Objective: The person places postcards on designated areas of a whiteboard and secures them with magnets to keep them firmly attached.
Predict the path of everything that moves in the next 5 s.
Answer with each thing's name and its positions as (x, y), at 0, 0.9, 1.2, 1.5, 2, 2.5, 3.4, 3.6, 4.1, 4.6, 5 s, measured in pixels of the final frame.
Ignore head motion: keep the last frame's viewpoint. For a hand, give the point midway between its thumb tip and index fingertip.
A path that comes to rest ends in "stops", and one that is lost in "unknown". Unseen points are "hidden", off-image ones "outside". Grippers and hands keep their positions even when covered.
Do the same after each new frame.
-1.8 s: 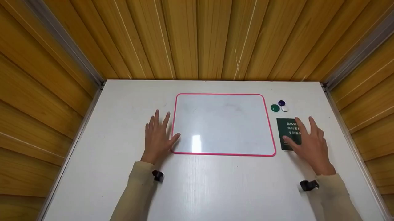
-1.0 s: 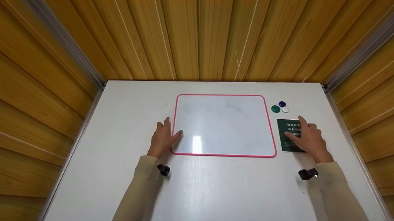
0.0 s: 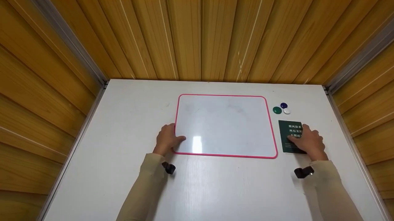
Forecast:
right hand: (301, 134) (300, 135) (300, 136) (300, 136) (300, 136) (301, 136) (302, 134) (303, 133) (303, 129) (307, 126) (305, 122)

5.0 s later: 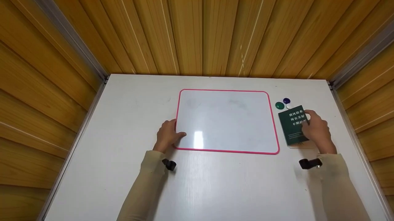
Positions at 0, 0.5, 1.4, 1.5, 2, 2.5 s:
dark green postcard: (294, 125) (293, 123) (288, 120) (287, 119) (283, 117) (277, 117)
right hand: (308, 117) (307, 115) (302, 111) (301, 110) (296, 109) (290, 108)

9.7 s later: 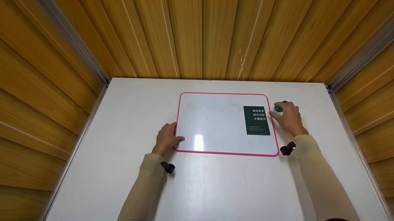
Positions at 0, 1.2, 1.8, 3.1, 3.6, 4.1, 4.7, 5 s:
white round magnet: hidden (288, 109) (290, 110) (290, 110) (290, 110) (289, 108) (282, 103) (278, 102)
right hand: (276, 110) (288, 111) (292, 113) (292, 113) (292, 113) (291, 111) (284, 106) (279, 104)

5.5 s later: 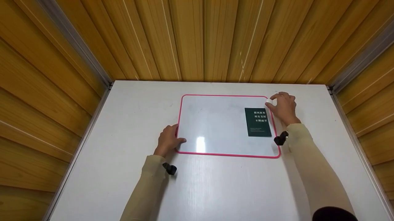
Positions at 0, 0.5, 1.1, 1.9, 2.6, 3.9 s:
white round magnet: (270, 100) (264, 100) (257, 103) (255, 106) stops
right hand: (272, 103) (266, 102) (259, 105) (258, 109) (257, 109) (267, 102)

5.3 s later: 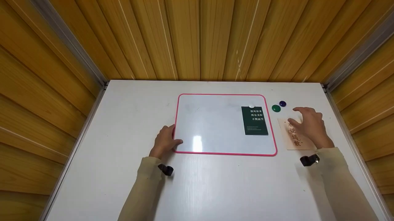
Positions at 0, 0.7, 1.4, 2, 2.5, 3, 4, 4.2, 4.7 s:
pale pink postcard with red characters: (295, 134) (295, 134) (295, 134) (295, 134) (295, 135) (295, 132) (296, 127) (295, 125) (291, 121)
right hand: (295, 116) (306, 129) (303, 135) (303, 136) (303, 136) (305, 133) (311, 122) (311, 119) (306, 116)

